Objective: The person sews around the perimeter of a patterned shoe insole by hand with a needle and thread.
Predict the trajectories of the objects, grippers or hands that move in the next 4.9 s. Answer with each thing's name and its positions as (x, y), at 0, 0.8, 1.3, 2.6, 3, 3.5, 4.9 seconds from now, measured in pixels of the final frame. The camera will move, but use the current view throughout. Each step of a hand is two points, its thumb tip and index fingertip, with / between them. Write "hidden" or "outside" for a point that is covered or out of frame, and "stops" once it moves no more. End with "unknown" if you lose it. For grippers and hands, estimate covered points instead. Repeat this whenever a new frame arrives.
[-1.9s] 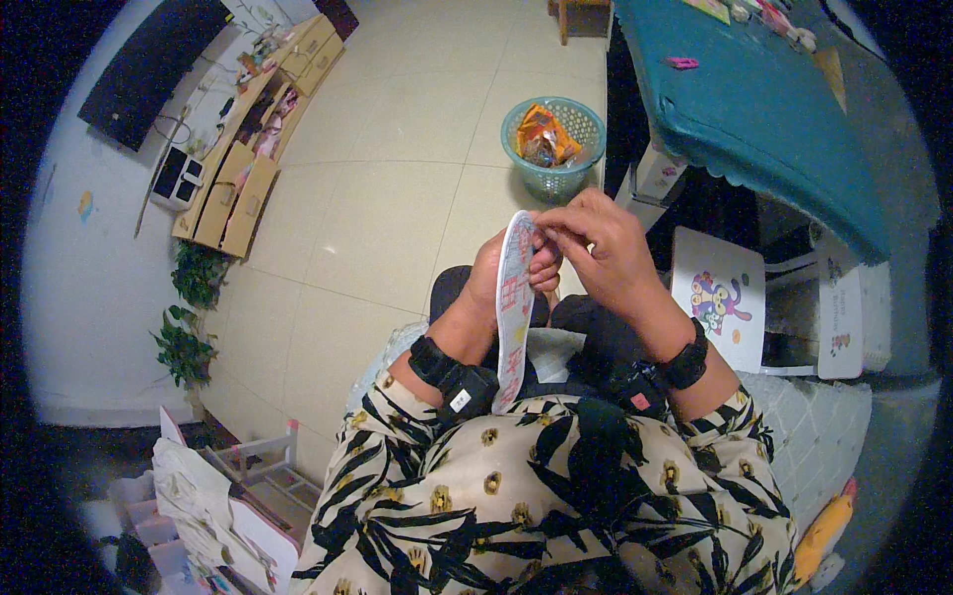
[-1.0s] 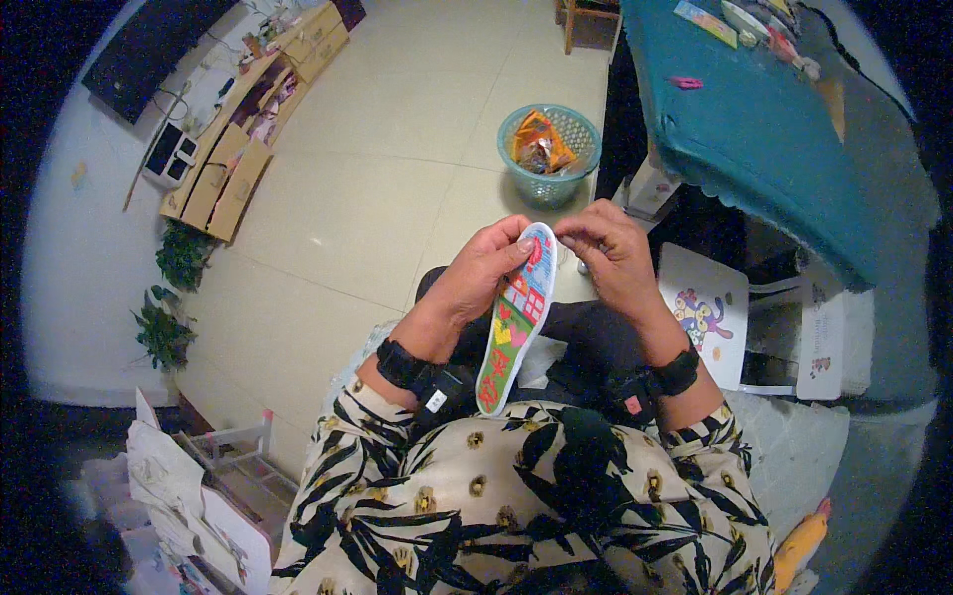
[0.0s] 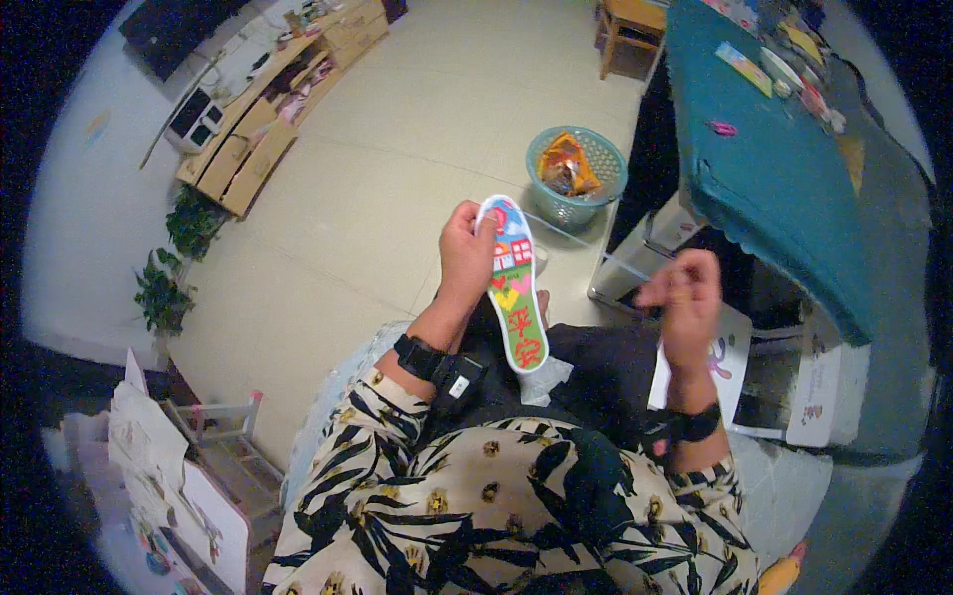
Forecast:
colorful embroidered shoe insole: (512, 283) (546, 322) (549, 322) (549, 323) (559, 332) (534, 321) (512, 332)
sewing needle with light blue thread: (652, 280) (584, 248) (585, 249) (600, 259) (651, 270) (691, 279) (546, 255)
left hand: (495, 213)/(494, 223) (553, 246)/(561, 247) (559, 247)/(566, 249) (579, 274)/(580, 264) (582, 278)/(584, 284) (540, 238)/(545, 251) (536, 255)/(538, 278)
right hand: (677, 269)/(675, 268) (598, 261)/(597, 254) (598, 258)/(600, 255) (603, 259)/(604, 261) (610, 263)/(597, 265) (706, 275)/(706, 286) (566, 264)/(560, 253)

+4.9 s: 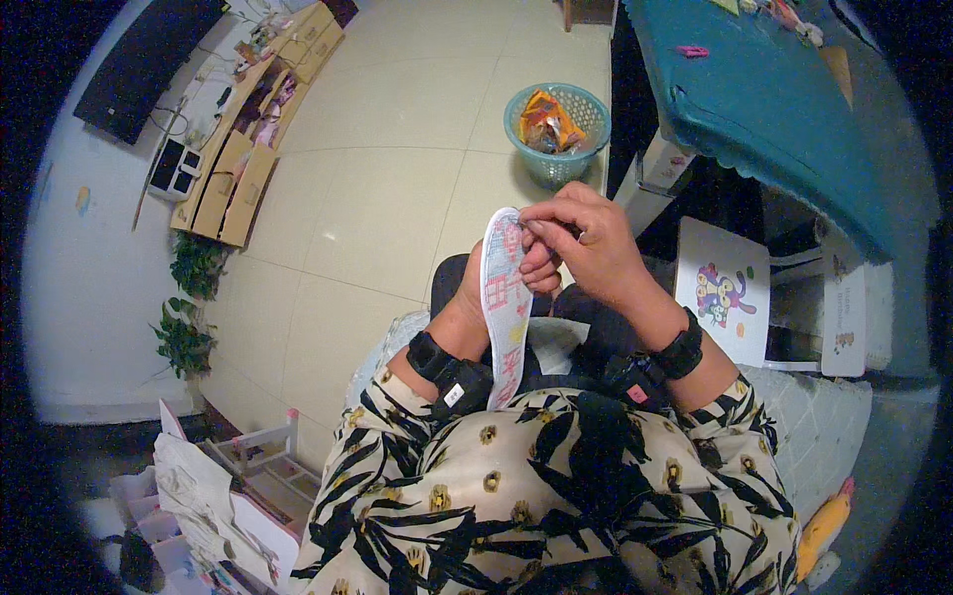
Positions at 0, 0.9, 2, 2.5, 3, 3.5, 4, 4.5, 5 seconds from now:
colorful embroidered shoe insole: (505, 306) (533, 306) (472, 267) (521, 297) (527, 300) (527, 296) (515, 303) (540, 291) (533, 305)
sewing needle with light blue thread: (521, 220) (567, 220) (727, 188) (550, 214) (553, 215) (557, 218) (560, 224) (610, 221) (650, 219)
left hand: (514, 222)/(520, 245) (544, 228)/(550, 226) (435, 199)/(441, 204) (520, 221)/(528, 221) (529, 224)/(536, 221) (534, 226)/(538, 221) (545, 239)/(546, 230) (554, 244)/(553, 242) (540, 234)/(546, 245)
right hand: (544, 225)/(536, 215) (575, 223)/(567, 212) (732, 183)/(729, 178) (568, 218)/(563, 210) (569, 223)/(565, 213) (575, 224)/(568, 214) (570, 231)/(573, 222) (577, 225)/(567, 233) (663, 210)/(663, 218)

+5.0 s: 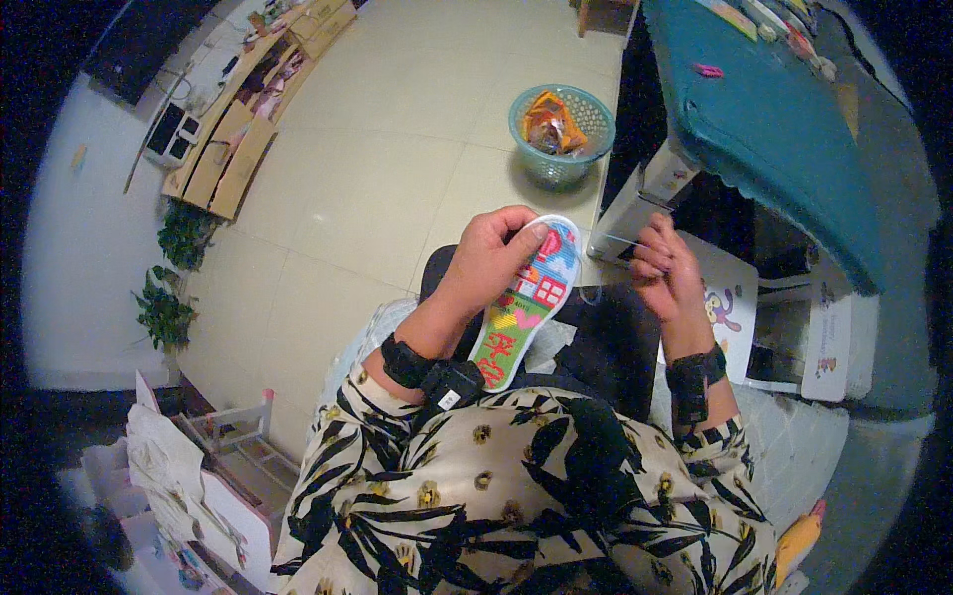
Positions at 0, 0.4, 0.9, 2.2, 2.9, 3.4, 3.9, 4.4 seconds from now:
colorful embroidered shoe insole: (530, 302) (519, 294) (500, 295) (507, 290) (527, 303) (503, 269) (497, 283) (513, 296)
sewing needle with light blue thread: (652, 229) (695, 268) (559, 223) (543, 222) (582, 219) (569, 216) (556, 213) (541, 210)
left hand: (545, 231)/(549, 243) (524, 216)/(530, 227) (515, 212)/(528, 234) (528, 216)/(544, 237) (553, 233)/(555, 232) (485, 193)/(488, 200) (489, 206)/(495, 204) (520, 220)/(527, 217)
right hand: (666, 221)/(664, 229) (706, 259)/(705, 266) (580, 225)/(575, 217) (563, 229)/(560, 219) (583, 222)/(579, 206) (625, 219)/(627, 212) (631, 213)/(631, 209) (558, 222)/(557, 210)

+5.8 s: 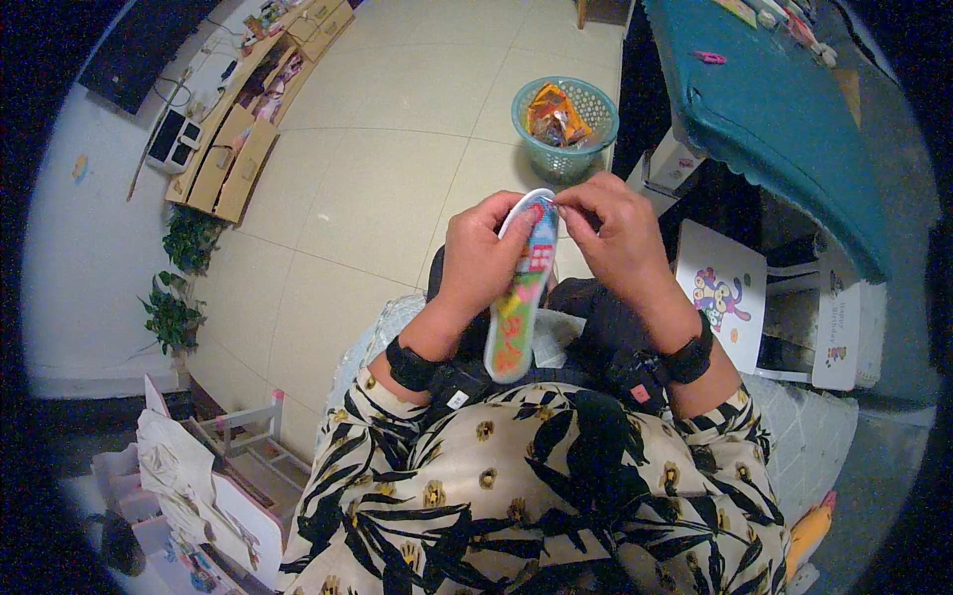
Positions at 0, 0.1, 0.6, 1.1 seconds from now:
colorful embroidered shoe insole: (524, 283) (508, 278) (537, 286) (543, 288)
left hand: (533, 214)/(535, 208) (536, 219)/(537, 208) (550, 222)/(553, 224) (568, 243)/(565, 248)
right hand: (568, 212)/(568, 204) (568, 213)/(570, 206) (582, 204)/(574, 222) (590, 222)/(583, 231)

